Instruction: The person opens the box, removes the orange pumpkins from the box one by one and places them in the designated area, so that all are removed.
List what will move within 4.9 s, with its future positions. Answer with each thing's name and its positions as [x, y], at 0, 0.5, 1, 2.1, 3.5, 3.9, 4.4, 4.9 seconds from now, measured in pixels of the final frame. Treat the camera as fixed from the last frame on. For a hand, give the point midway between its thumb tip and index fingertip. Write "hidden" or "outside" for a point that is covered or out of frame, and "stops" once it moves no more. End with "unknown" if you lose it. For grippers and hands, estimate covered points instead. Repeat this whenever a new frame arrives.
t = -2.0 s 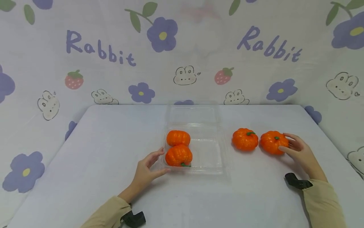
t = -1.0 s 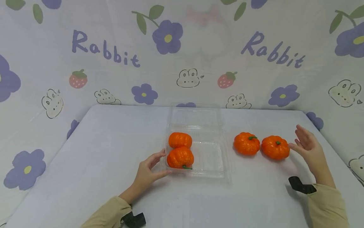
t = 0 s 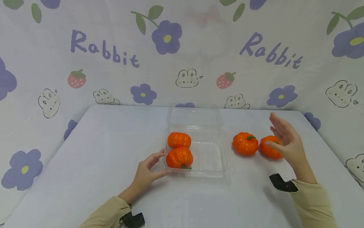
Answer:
right hand: [263, 128] [242, 135] [222, 135] [194, 139] [186, 156] [186, 155] [188, 153] [189, 150]

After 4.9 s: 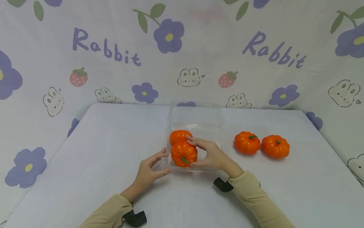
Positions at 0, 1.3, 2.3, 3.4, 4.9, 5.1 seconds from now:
small orange pumpkin: [184, 154] [190, 151] [204, 146] [244, 159] [253, 163] [253, 164]
right hand: [191, 149] [199, 145] [209, 138] [247, 151] [255, 155] [255, 156]

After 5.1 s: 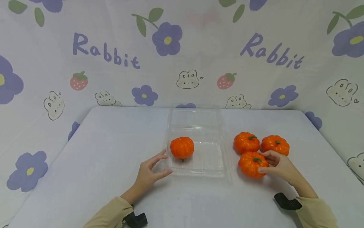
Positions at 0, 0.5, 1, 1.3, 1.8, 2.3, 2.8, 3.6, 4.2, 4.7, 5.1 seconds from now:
right hand: [255, 157] [254, 158] [254, 159] [255, 159] [255, 158] [255, 158] [261, 147] [238, 138] [213, 135] [199, 135] [188, 141]

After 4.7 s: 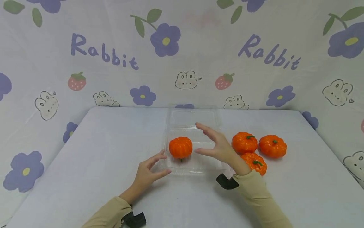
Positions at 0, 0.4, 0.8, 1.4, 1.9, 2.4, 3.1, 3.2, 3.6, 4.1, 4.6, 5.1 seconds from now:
small orange pumpkin: [180, 148] [180, 148] [180, 148] [181, 145] [184, 142] [184, 141] [183, 143] [182, 143] [181, 143] [182, 142] [185, 142] [192, 140]
right hand: [198, 135] [187, 141] [184, 149] [181, 146] [186, 142] [188, 141] [189, 142] [188, 142] [189, 141] [190, 136] [193, 136] [198, 134]

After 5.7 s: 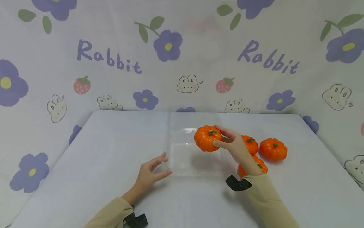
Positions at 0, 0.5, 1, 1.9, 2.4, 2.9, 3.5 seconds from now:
small orange pumpkin: [208, 139] [224, 146] [245, 151] [280, 165] [288, 168] [286, 172] [284, 173]
right hand: [214, 131] [228, 138] [248, 144] [281, 157] [287, 161] [285, 165] [284, 166]

